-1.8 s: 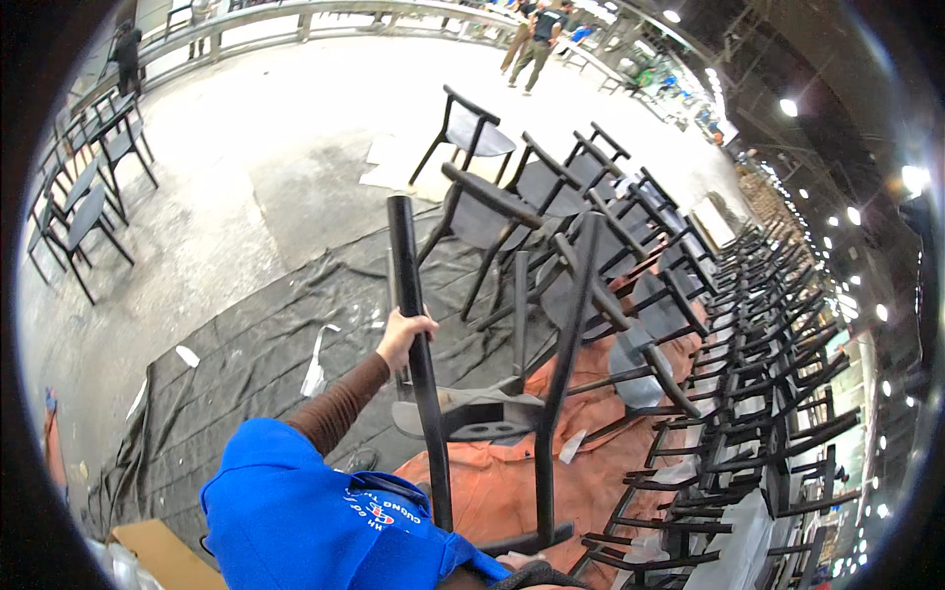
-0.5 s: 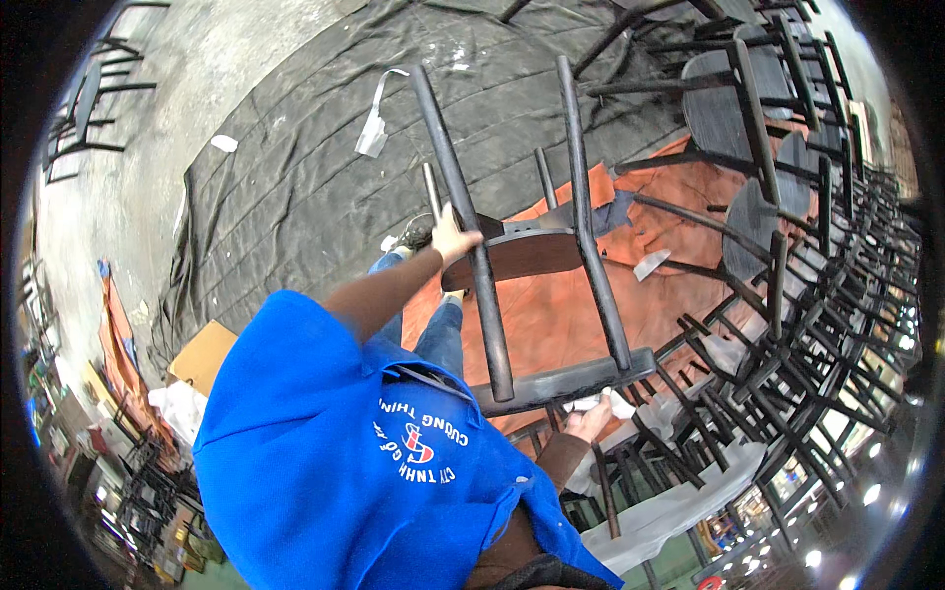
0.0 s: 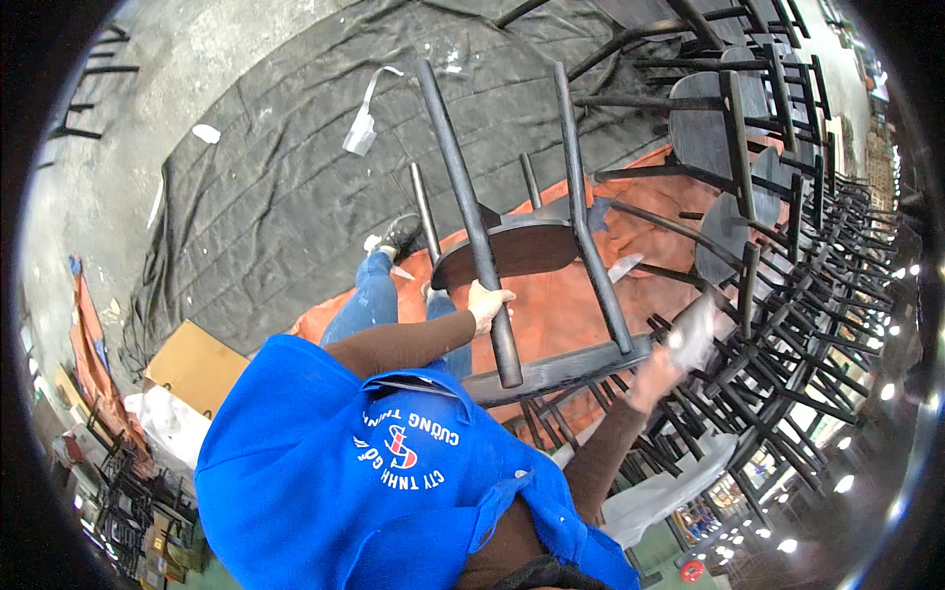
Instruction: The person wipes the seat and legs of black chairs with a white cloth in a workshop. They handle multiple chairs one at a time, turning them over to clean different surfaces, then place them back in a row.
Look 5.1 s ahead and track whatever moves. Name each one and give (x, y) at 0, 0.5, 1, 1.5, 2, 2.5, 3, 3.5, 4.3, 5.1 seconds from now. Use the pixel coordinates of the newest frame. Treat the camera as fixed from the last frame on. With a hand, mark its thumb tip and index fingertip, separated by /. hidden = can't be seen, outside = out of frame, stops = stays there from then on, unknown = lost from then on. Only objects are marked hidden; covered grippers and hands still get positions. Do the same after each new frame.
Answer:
black wooden chair: (509, 248) (494, 246) (485, 242) (486, 240) (486, 241) (495, 236) (501, 232) (496, 228) (491, 227) (515, 176)
white cloth: (691, 332) (514, 209) (543, 198) (535, 202) (543, 198) (526, 205) (546, 206) (549, 214) (517, 210) (580, 230)
left hand: (512, 295)/(491, 282) (517, 296)/(496, 289) (520, 281)/(499, 275) (523, 280)/(502, 270) (522, 282)/(502, 271) (514, 281)/(502, 283) (508, 280)/(499, 283) (505, 277)/(494, 280) (504, 269)/(496, 274) (493, 297)/(525, 234)
right hand: (659, 328)/(680, 309) (522, 238)/(502, 219) (540, 229)/(513, 214) (540, 236)/(512, 218) (536, 228)/(527, 204) (535, 238)/(531, 211) (530, 225)/(525, 206) (541, 243)/(542, 213) (526, 231)/(511, 208) (597, 240)/(571, 221)

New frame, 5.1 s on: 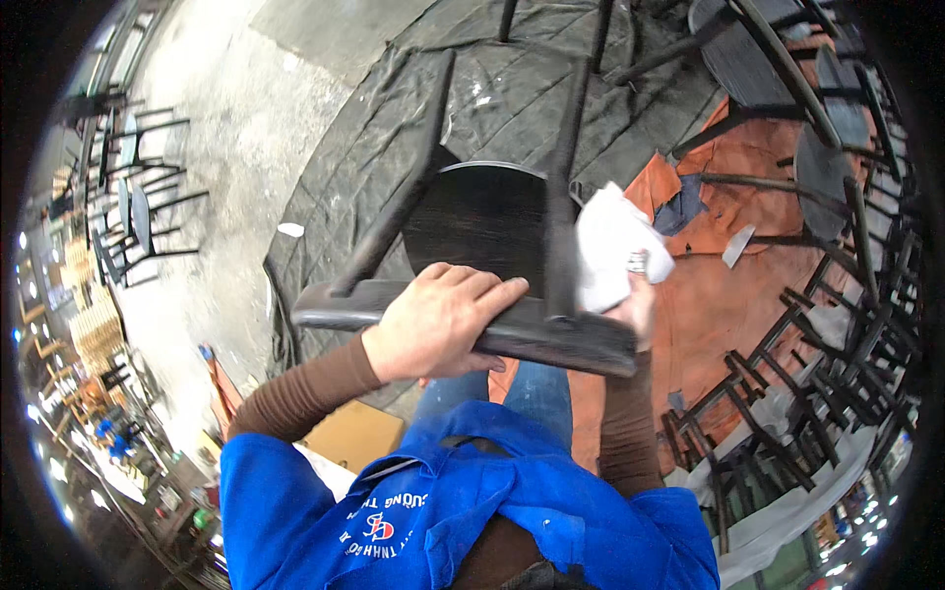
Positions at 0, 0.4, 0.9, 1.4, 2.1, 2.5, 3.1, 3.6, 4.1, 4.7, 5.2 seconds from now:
black wooden chair: (480, 229) (494, 224) (440, 219) (474, 174) (577, 196) (583, 202) hidden hidden hidden (551, 193) (531, 192)
white cloth: (617, 243) (599, 238) (545, 214) (563, 221) (600, 255) (630, 240) (630, 217) (618, 201) (629, 231) (599, 254) (601, 238)
left hand: (491, 361)/(510, 287) (378, 358)/(392, 299) (358, 379)/(345, 334) (434, 66)/(436, 22) (603, 182)/(597, 120) (590, 215)/(561, 143) unknown
right hand: (638, 251)/(607, 235) (585, 252)/(593, 220) (537, 227)/(527, 196) (547, 220)/(548, 214) (597, 248)/(600, 244) (622, 235)/(637, 222) (623, 216)/(637, 198) (611, 220)/(620, 199) (624, 229)/(635, 216) (585, 258)/(611, 243) (587, 244)/(611, 230)

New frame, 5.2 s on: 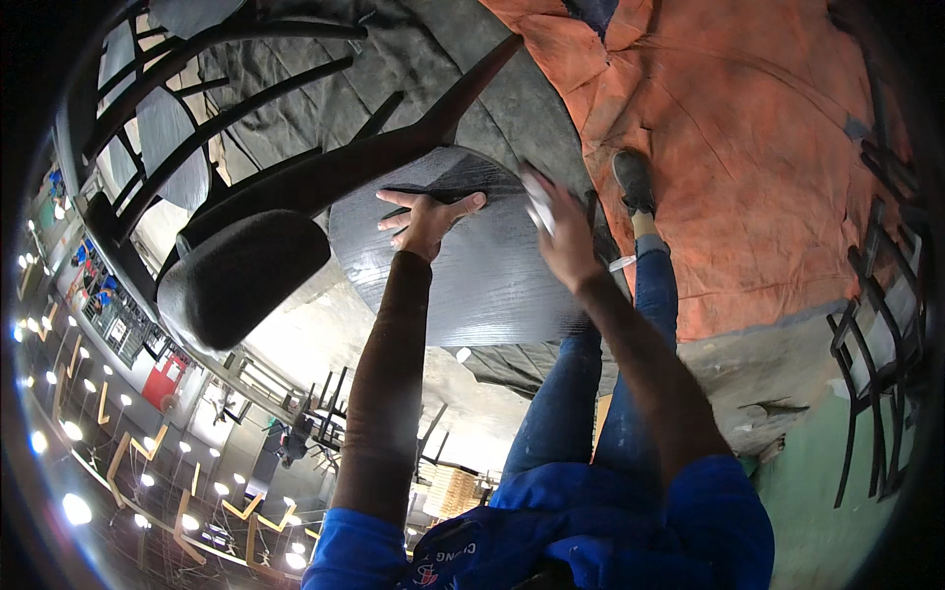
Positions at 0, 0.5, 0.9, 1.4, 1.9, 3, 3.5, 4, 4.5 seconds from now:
black wooden chair: (458, 248) (460, 250) (459, 250) (449, 247) (446, 253) (453, 229) (458, 253) (456, 256) (445, 237)
white cloth: (539, 202) (548, 212) (590, 287) (589, 296) (575, 266) (561, 220) (588, 306) (589, 318) (577, 277)
left hand: (470, 201)/(405, 201) (475, 196)/(382, 197) (472, 196)/(393, 198) (460, 193)/(403, 202) (472, 197)/(419, 194) (468, 169)/(406, 167) (554, 224)/(548, 218) (553, 223)/(546, 217) (467, 183)/(432, 162)
right hand: (541, 224)/(531, 184) (535, 227)/(530, 193) (577, 286)/(571, 260) (573, 294)/(570, 261) (570, 279)/(566, 242) (560, 251)/(566, 224) (574, 318)/(585, 293) (578, 315)/(585, 289) (571, 291)/(574, 267)

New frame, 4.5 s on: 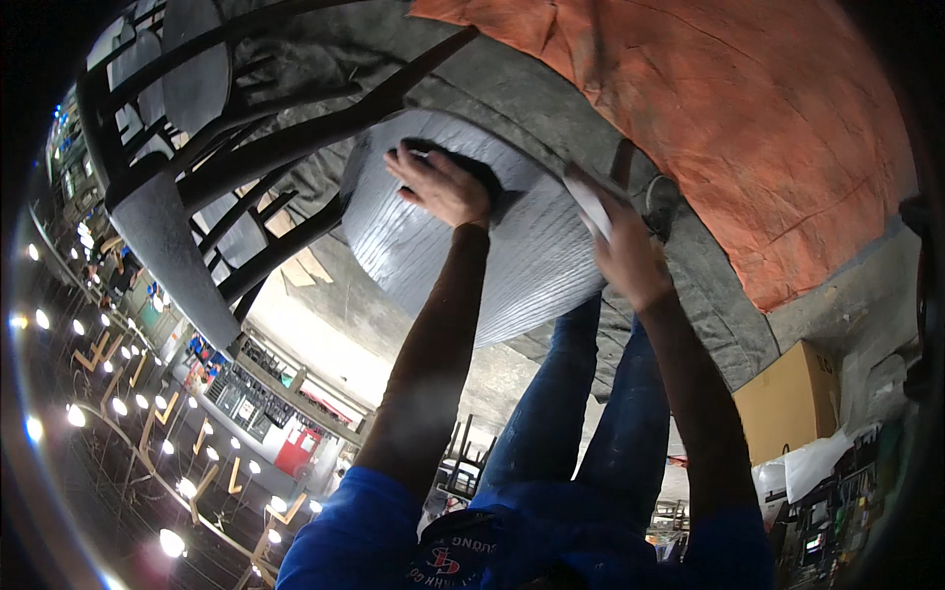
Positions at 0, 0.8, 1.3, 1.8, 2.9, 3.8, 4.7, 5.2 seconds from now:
white cloth: (591, 202) (612, 238) (591, 311) (616, 253) (617, 315) (747, 118) (568, 211) (658, 196)
left hand: (433, 150)/(401, 146) (424, 145)/(392, 132) (414, 141)/(382, 132) (403, 137)/(377, 127) (448, 148)/(412, 132) (667, 200)/(659, 175) (560, 232)/(572, 213) (658, 192)/(666, 178)
right hand: (594, 225)/(577, 189) (590, 259)/(597, 236) (590, 290)/(603, 269) (591, 271)/(605, 234) (619, 324)/(625, 323) (738, 106)/(728, 84) (517, 195)/(528, 190) (499, 247)/(465, 258)

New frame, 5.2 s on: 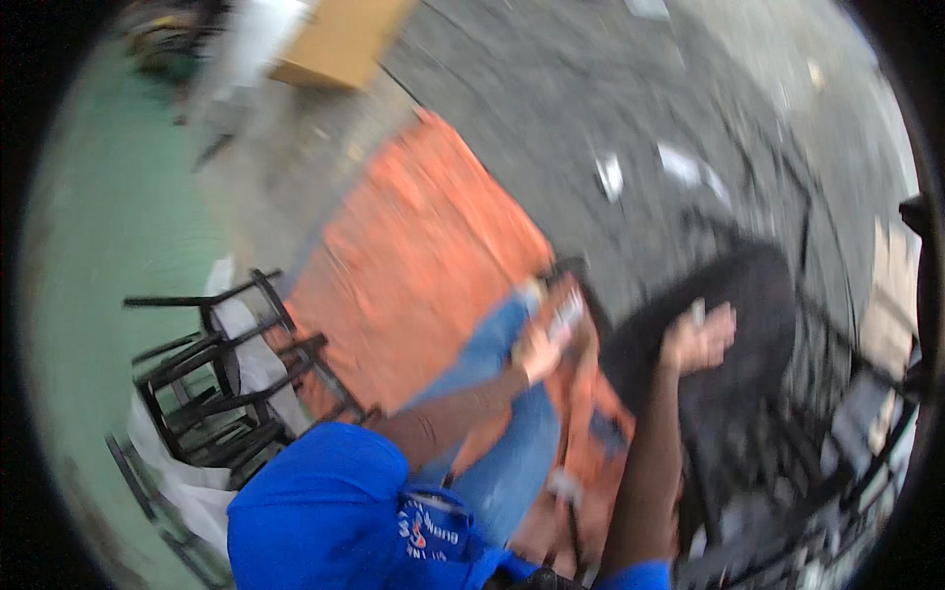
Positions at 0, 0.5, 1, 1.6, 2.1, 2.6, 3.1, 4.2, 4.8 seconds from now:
white cloth: (564, 314) (599, 339) (600, 341) (659, 302) (694, 282) (712, 275) (740, 261) (715, 279) (722, 263)
left hand: (564, 329)/(556, 322) (597, 363)/(599, 337) (608, 341)/(616, 313) (627, 331)/(646, 300) (661, 314)/(681, 281) (682, 300)/(703, 269) (705, 289)/(730, 260) (696, 293)/(721, 262) (709, 271)/(733, 248)

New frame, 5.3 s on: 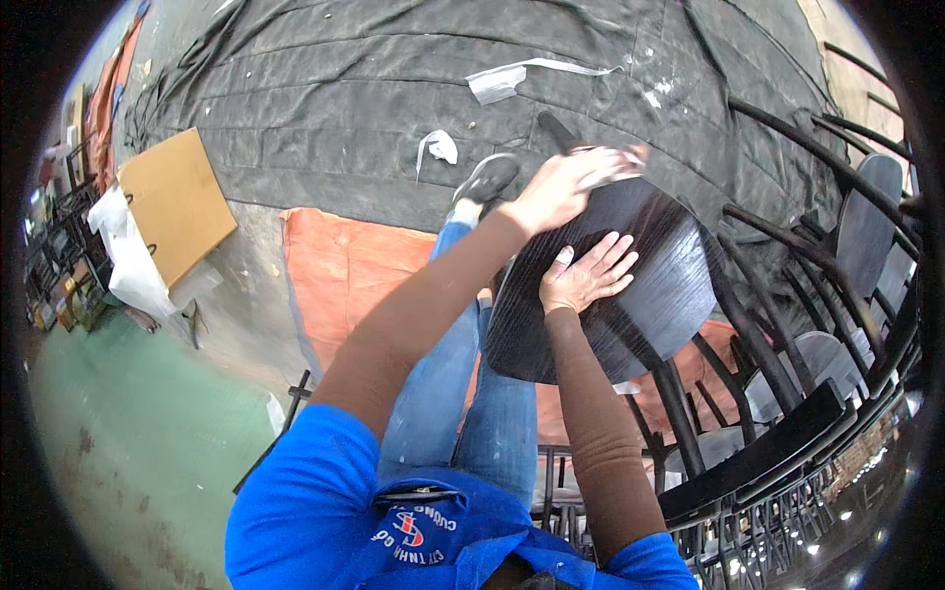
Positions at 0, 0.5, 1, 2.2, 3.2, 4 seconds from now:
black wooden chair: (602, 280) (621, 281) (621, 284) (636, 278) hidden (642, 277)
white cloth: (613, 165) (628, 186) (612, 185) (629, 186) (711, 274) (599, 164)
left hand: (583, 188)/(605, 165) (592, 196)/(623, 183) (601, 198)/(640, 183) (619, 202)/(651, 194) (704, 265)/(705, 272) (599, 176)/(617, 173)
right hand: (568, 245)/(616, 234) (560, 260)/(603, 246) (672, 256)/(696, 270) (662, 251)/(687, 268) unknown

